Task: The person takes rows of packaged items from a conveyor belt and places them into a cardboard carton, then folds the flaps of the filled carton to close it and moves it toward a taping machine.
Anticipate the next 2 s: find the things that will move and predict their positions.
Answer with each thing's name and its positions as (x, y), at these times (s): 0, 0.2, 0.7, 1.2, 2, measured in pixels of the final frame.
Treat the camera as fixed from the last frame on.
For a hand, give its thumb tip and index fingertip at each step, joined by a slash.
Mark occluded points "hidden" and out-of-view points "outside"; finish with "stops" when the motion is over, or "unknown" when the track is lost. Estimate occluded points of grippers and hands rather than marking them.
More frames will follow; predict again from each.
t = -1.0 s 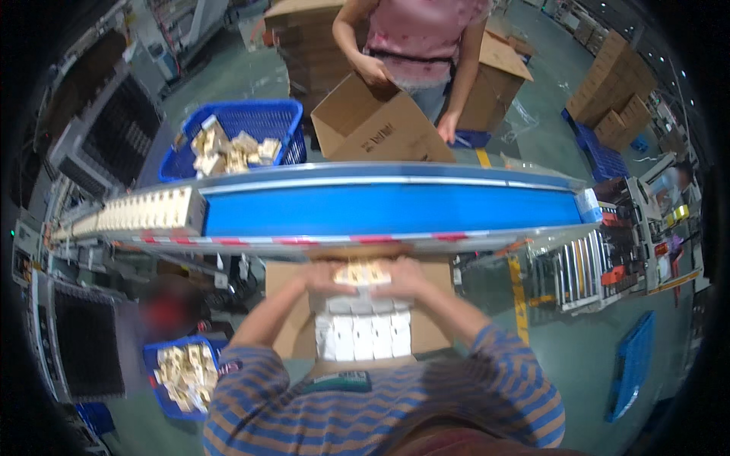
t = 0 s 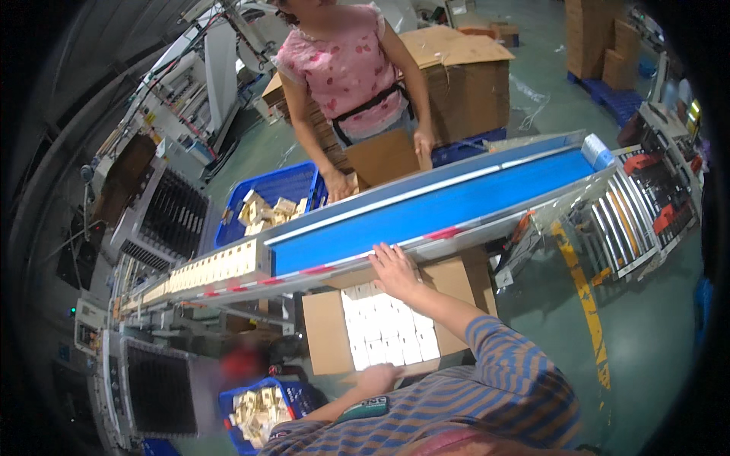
brown cardboard carton of white packages: (387, 323) (390, 340) (397, 328) (386, 337) (419, 330)
left hand: (403, 385)/(404, 372) (385, 390)/(388, 386) (413, 327)/(401, 303) (323, 362)/(326, 363) (370, 314)/(381, 311)
right hand: (373, 280)/(371, 255) (399, 344)/(398, 321) (455, 330)/(468, 312) (389, 313)/(402, 291) (445, 314)/(474, 307)

